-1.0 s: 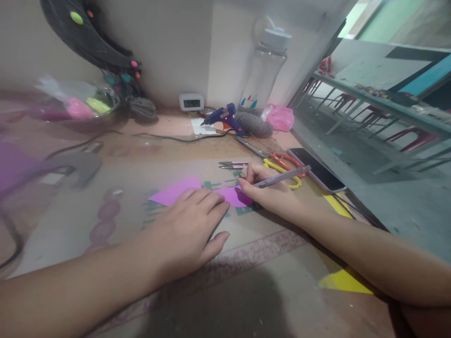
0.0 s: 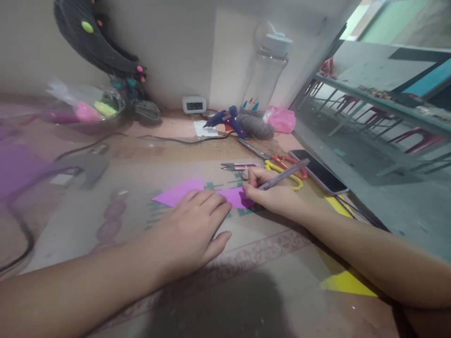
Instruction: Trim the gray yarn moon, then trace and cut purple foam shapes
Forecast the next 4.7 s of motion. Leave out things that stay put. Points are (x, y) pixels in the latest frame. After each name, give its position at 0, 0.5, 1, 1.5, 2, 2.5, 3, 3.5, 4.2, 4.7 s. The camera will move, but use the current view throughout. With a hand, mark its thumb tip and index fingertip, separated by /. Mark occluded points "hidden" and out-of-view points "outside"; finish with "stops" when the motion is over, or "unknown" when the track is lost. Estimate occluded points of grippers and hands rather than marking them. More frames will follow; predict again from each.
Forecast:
lavender pen: (278, 178) (276, 177) (277, 178) (278, 180) (291, 169) (272, 182) (272, 182) (268, 184) (275, 178) (271, 181)
left hand: (229, 232)/(230, 210) (229, 232)/(230, 210) (228, 231)/(229, 210) (229, 231)/(229, 209) (227, 229)/(220, 202) (233, 234)/(225, 202) stops
right hand: (243, 185)/(258, 189) (240, 182)/(256, 187) (243, 180)/(257, 185) (244, 185)/(258, 189) (251, 163)/(264, 174) (234, 183)/(249, 187) (238, 185)/(251, 189) (231, 187)/(246, 191) (239, 182)/(254, 187) (237, 184)/(251, 188)

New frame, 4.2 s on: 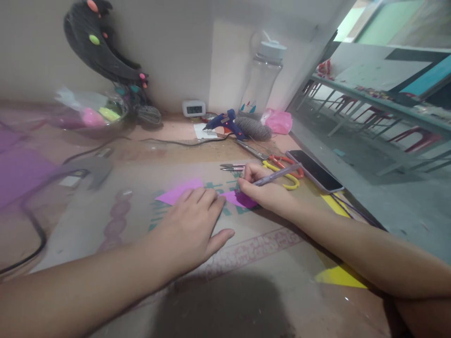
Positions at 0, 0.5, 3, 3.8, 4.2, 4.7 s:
lavender pen: (271, 177) (267, 181) (267, 214) (284, 221) (273, 217) (285, 198)
purple foam half-heart: (179, 193) (179, 193) (191, 193) (248, 215) (242, 206) (242, 208)
purple foam half-heart: (241, 199) (241, 199) (230, 191) (232, 190) (220, 179) (219, 179)
left hand: (231, 229)/(223, 202) (230, 230)/(223, 202) (192, 204)/(191, 190) (229, 230)/(232, 223) (211, 204)/(203, 185) (222, 220)/(225, 211)
right hand: (237, 182)/(251, 186) (235, 183)/(249, 187) (245, 215)/(245, 204) (261, 209)/(268, 205) (258, 202)/(261, 201) (245, 194)/(246, 197)

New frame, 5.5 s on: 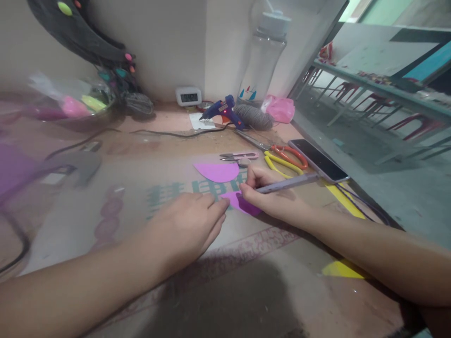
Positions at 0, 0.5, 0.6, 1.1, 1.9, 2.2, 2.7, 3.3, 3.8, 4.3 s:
right hand: (240, 187)/(254, 191) (235, 192)/(251, 194) (236, 192)/(251, 194) (240, 187)/(254, 191) (234, 189)/(250, 193) (231, 190)/(248, 192) (236, 189)/(251, 192) (235, 188)/(251, 191) (237, 187)/(252, 190) (240, 186)/(256, 190)

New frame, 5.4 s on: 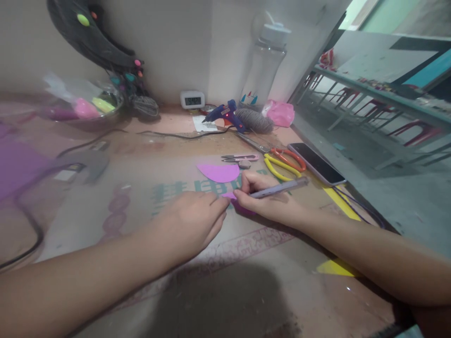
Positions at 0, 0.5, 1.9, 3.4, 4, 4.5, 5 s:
lavender pen: (272, 190) (280, 181) (281, 190) (291, 173) (278, 180) (280, 183) (278, 185)
left hand: (222, 214)/(226, 207) (221, 215)/(224, 208) (221, 215)/(224, 209) (221, 215)/(223, 207) (234, 238)/(234, 218) (217, 221)/(220, 216) (227, 231)/(229, 216)
right hand: (234, 194)/(249, 196) (241, 185)/(256, 189) (240, 190)/(255, 194) (249, 177)/(263, 183) (237, 183)/(250, 186) (239, 184)/(250, 186) (238, 187)/(253, 190)

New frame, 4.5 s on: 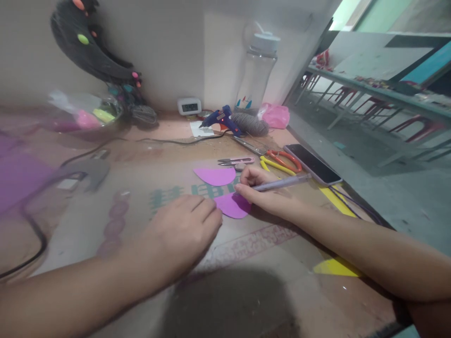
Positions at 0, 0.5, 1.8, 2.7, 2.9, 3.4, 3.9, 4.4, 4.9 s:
lavender pen: (273, 185) (272, 186) (269, 187) (273, 186) (269, 187) (266, 190) (269, 188) stops
left hand: (213, 224)/(217, 219) (223, 233)/(226, 219) stops

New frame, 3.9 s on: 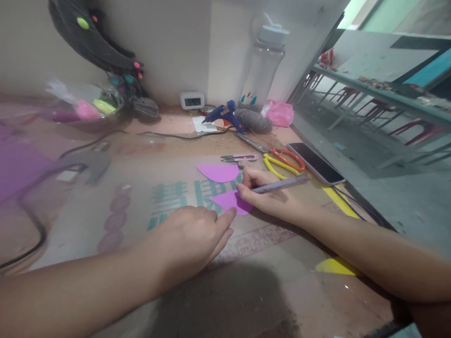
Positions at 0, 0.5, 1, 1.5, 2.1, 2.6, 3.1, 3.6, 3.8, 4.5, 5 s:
lavender pen: (273, 186) (276, 183) (275, 184) (287, 183) (273, 188) (271, 187) (277, 186) (274, 188) (274, 185) (278, 181) (279, 182)

